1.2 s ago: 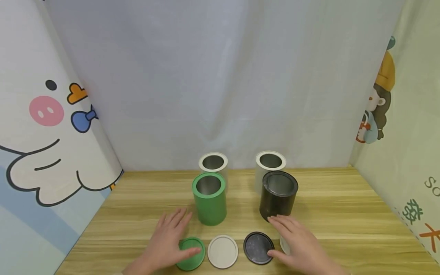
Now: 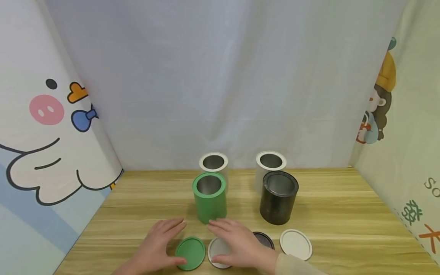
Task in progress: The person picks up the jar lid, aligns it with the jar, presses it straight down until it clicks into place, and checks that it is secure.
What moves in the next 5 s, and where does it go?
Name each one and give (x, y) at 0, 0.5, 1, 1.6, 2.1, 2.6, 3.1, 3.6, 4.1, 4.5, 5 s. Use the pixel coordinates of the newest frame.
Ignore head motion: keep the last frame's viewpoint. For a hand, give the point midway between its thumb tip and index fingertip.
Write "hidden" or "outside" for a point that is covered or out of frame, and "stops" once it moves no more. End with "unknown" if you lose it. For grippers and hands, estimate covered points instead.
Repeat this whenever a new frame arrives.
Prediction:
green round lid: (190, 254) (190, 254) (190, 254) (189, 253) (190, 254) (190, 252) (195, 246) (201, 233) (205, 219) (207, 207) (207, 191)
left hand: (187, 235) (186, 239) (187, 244) (186, 247) (185, 247) (186, 245) (189, 238) (192, 228) (194, 215) (195, 205) (195, 190)
right hand: (207, 235) (200, 239) (199, 244) (196, 246) (195, 247) (195, 243) (201, 236) (207, 226) (212, 214) (214, 203) (213, 188)

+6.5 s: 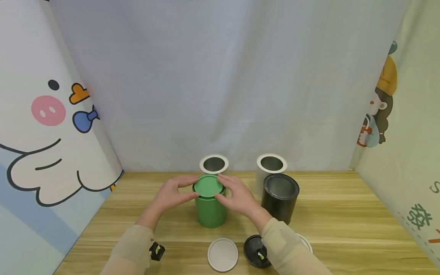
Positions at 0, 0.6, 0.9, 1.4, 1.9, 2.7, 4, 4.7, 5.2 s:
left hand: (198, 183) (198, 183) (200, 182) (202, 184) (202, 184) (202, 185) (203, 186) (202, 185) (205, 190)
right hand: (214, 183) (214, 183) (213, 183) (211, 184) (211, 184) (211, 184) (211, 185) (212, 184) (221, 192)

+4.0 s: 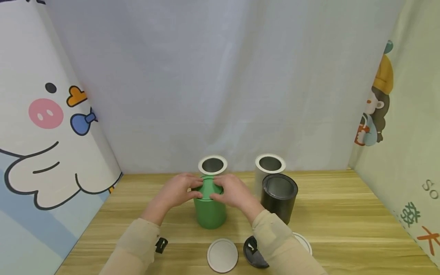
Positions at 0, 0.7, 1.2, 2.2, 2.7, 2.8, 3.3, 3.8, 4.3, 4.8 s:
left hand: (202, 187) (201, 186) (203, 191) (215, 232) (218, 242) (218, 243) (217, 246) stops
right hand: (210, 186) (211, 185) (219, 193) (225, 227) (224, 240) (224, 241) (224, 246) stops

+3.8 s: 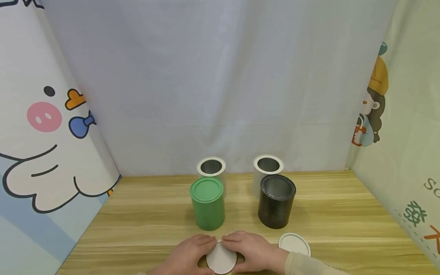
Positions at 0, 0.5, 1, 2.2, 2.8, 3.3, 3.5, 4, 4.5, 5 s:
white round lid: (221, 257) (221, 258) (223, 256) (223, 216) (220, 194) (216, 178) (214, 171) (212, 164) stops
left hand: (215, 249) (215, 250) (216, 250) (212, 214) (210, 194) (206, 178) (205, 172) (204, 165) stops
right hand: (222, 250) (223, 250) (224, 249) (227, 211) (227, 191) (224, 175) (222, 170) (219, 162) stops

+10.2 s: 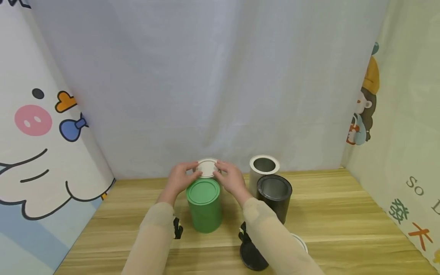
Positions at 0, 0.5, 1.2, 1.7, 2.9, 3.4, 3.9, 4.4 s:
left hand: (200, 166) (202, 165) (212, 176) (225, 188) (247, 241) (247, 243) stops
right hand: (212, 166) (216, 170) (227, 191) (242, 204) (256, 240) (254, 243) stops

